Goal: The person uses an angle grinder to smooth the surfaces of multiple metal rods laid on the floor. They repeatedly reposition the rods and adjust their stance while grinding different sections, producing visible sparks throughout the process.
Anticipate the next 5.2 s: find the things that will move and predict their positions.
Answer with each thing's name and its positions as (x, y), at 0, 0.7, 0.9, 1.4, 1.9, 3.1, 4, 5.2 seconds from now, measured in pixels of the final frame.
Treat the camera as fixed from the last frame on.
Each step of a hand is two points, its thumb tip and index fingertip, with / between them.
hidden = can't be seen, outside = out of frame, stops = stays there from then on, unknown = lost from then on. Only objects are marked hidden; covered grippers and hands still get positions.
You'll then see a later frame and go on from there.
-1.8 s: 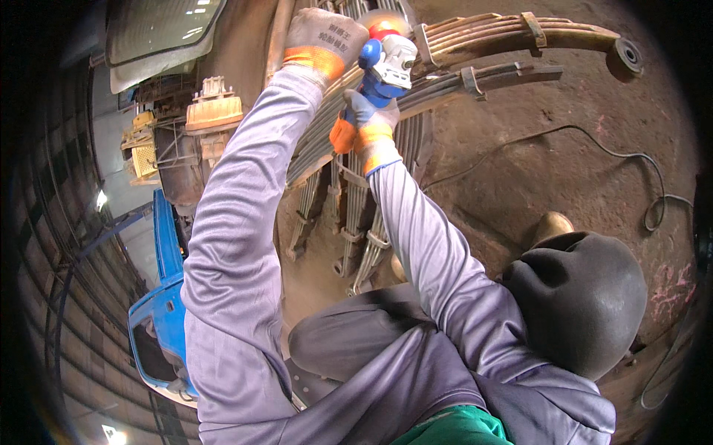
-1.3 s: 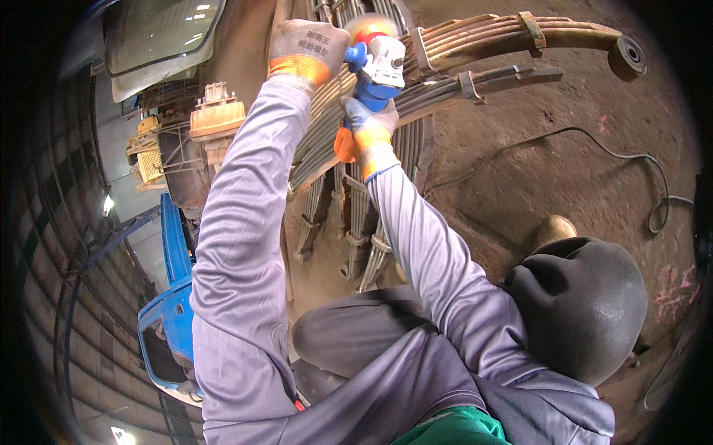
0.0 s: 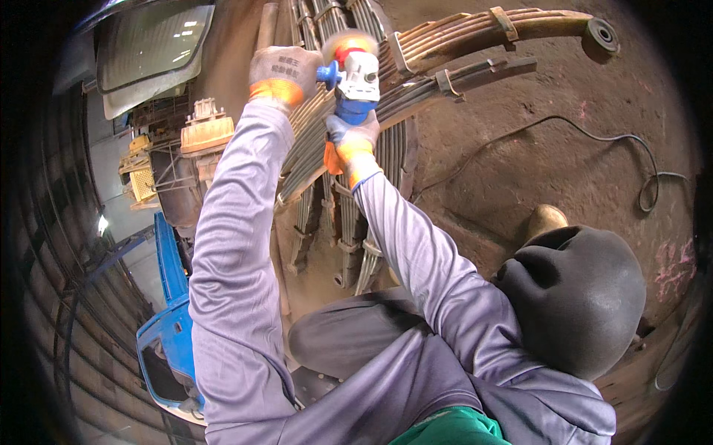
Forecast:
blue and orange corded angle grinder: (355, 103) (339, 107) (340, 111) (348, 101) (344, 104) (352, 107) (363, 99) (332, 128)
left hand: (302, 76)/(304, 71) (300, 73)/(301, 71) (301, 78)/(300, 78) (317, 63)/(311, 64) (303, 68)/(298, 70) (317, 66)/(312, 70) (325, 57)/(320, 58) (300, 93)/(296, 96)
right hand: (326, 118)/(345, 104) (309, 116)/(325, 109) (311, 118)/(325, 112) (317, 107)/(337, 99) (311, 116)/(330, 104) (317, 115)/(338, 105) (327, 107)/(343, 101) (303, 138)/(320, 127)

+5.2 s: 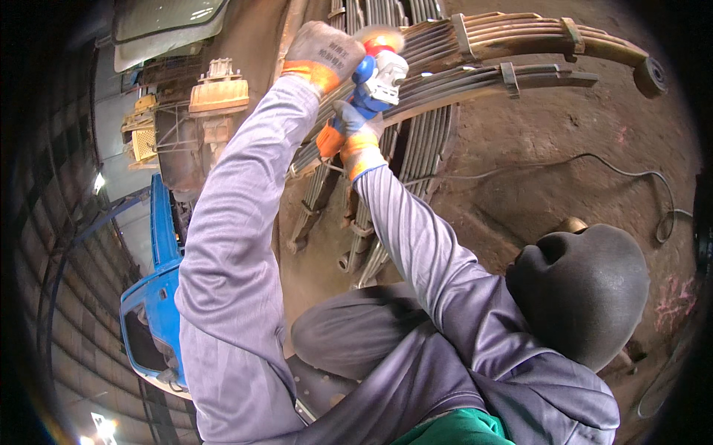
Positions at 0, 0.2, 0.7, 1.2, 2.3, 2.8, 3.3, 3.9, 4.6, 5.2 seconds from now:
blue and orange corded angle grinder: (371, 98) (356, 107) (387, 87) (371, 104) (347, 109) (411, 35) (398, 25) (415, 31) (406, 78) (284, 119)
left hand: (345, 52)/(338, 55) (321, 69)/(319, 69) (361, 41)/(354, 42) (339, 63)/(335, 65) (308, 81)/(306, 82) (388, 69)/(381, 69) (407, 60)/(404, 64) (423, 60)/(417, 64) (405, 141)/(406, 130) (386, 414)/(379, 335)
right hand: (334, 103)/(353, 96) (324, 113)/(343, 104) (349, 91)/(368, 86) (338, 110)/(357, 103) (322, 124)/(337, 113) (411, 68)/(413, 34) (417, 42)/(406, 17) (430, 56)/(416, 27) (421, 118)/(420, 70) (211, 283)/(321, 234)

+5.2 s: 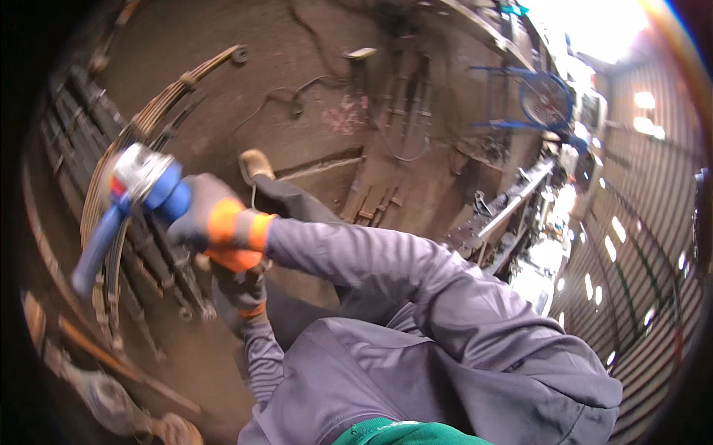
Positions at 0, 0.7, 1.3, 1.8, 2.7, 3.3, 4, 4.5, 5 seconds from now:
blue and orange corded angle grinder: (165, 195) (229, 155) (235, 160) (176, 262) (270, 196) (299, 87) hidden hidden (75, 97)
left hand: (257, 271)/(219, 257) (272, 219)/(282, 205) (265, 191)/(255, 194) (230, 291)/(221, 295) (320, 162)/(325, 175) (322, 48)/(337, 55) unknown
right hand: (177, 236)/(182, 212) (228, 194)/(226, 177) (355, 232)/(353, 212) (428, 151)/(432, 143) outside unknown

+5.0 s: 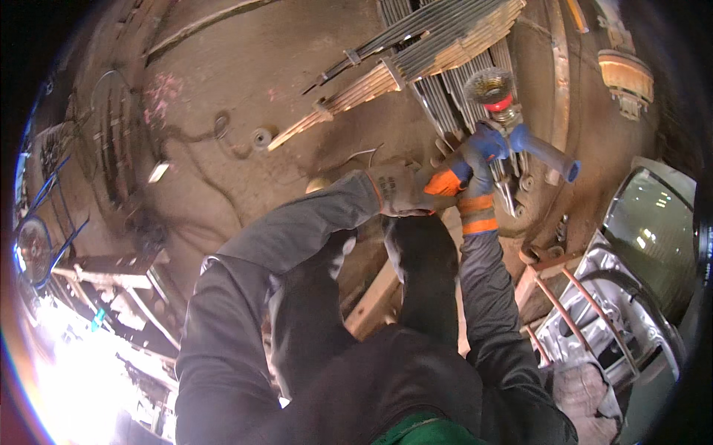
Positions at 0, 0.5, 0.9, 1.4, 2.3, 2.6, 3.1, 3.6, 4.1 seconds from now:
blue and orange corded angle grinder: (482, 148) (479, 98) (494, 95) (541, 76) (508, 67) (533, 107) (500, 112) (450, 82) (452, 76)
left hand: (421, 214)/(452, 203) (432, 153)/(449, 153) (408, 141)/(411, 129) (242, 227)/(245, 224) (388, 326)/(387, 321) (372, 312)/(365, 309) (442, 183)/(452, 168) (479, 47)/(478, 31) (468, 45)/(459, 28)
right hand: (467, 149)/(461, 145) (466, 104)/(464, 102) (478, 90)/(475, 92) (490, 100)/(485, 99) (502, 103)/(504, 111) (505, 107)/(505, 117) (478, 108)/(486, 110) (424, 77)/(438, 78) (424, 76)/(436, 75)

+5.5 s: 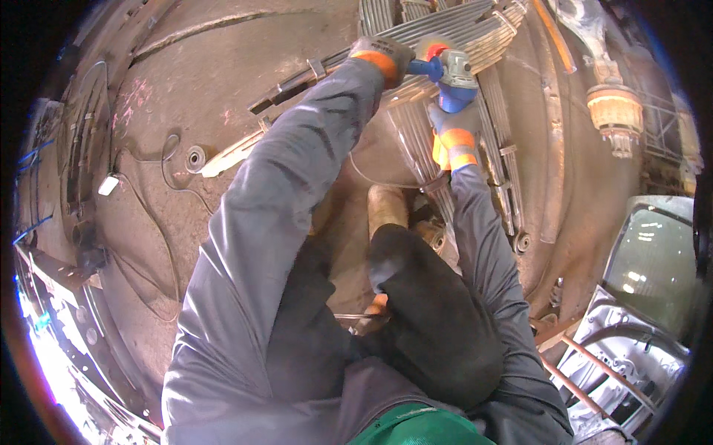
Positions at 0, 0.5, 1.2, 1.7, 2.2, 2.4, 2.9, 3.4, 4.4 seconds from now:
blue and orange corded angle grinder: (456, 92) (484, 85) (489, 76) (511, 73) (502, 82) (497, 82) (470, 88) (491, 85) (489, 95)
left hand: (397, 71)/(402, 65) (426, 63)/(429, 59) (434, 64)/(439, 60) (460, 52)/(466, 47) (451, 78)/(448, 66) (445, 86)/(442, 75) (421, 113)/(413, 94) (438, 105)/(432, 87) (444, 123)/(429, 122)
right hand: (431, 100)/(452, 95) (459, 91)/(477, 88) (469, 87)/(488, 83) (490, 81)/(506, 78) (480, 89)/(499, 77) (479, 91)/(493, 79) (454, 101)/(469, 81) (480, 90)/(483, 75) (474, 97)/(472, 86)

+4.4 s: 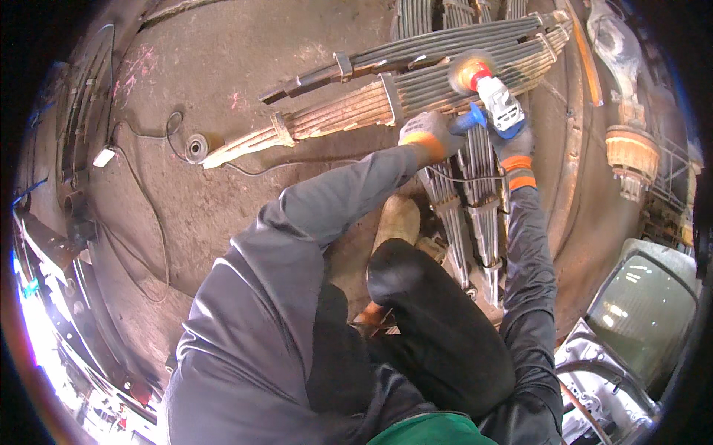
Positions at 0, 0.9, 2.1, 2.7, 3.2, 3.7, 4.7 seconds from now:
blue and orange corded angle grinder: (507, 118) (504, 123) (479, 111) (464, 100) (505, 89) (507, 49) (512, 111)
left hand: (458, 142)/(441, 136) (457, 144)/(447, 136) (419, 122)/(411, 112) (463, 34)/(464, 34) (488, 24)/(489, 24) (475, 5)/(472, 1) (506, 58)/(515, 53)
right hand: (490, 115)/(489, 102) (498, 122)/(495, 105) (457, 125)/(475, 109) (438, 90)/(446, 100) (485, 83)/(490, 90) (499, 75)/(499, 81) (472, 104)/(484, 112)

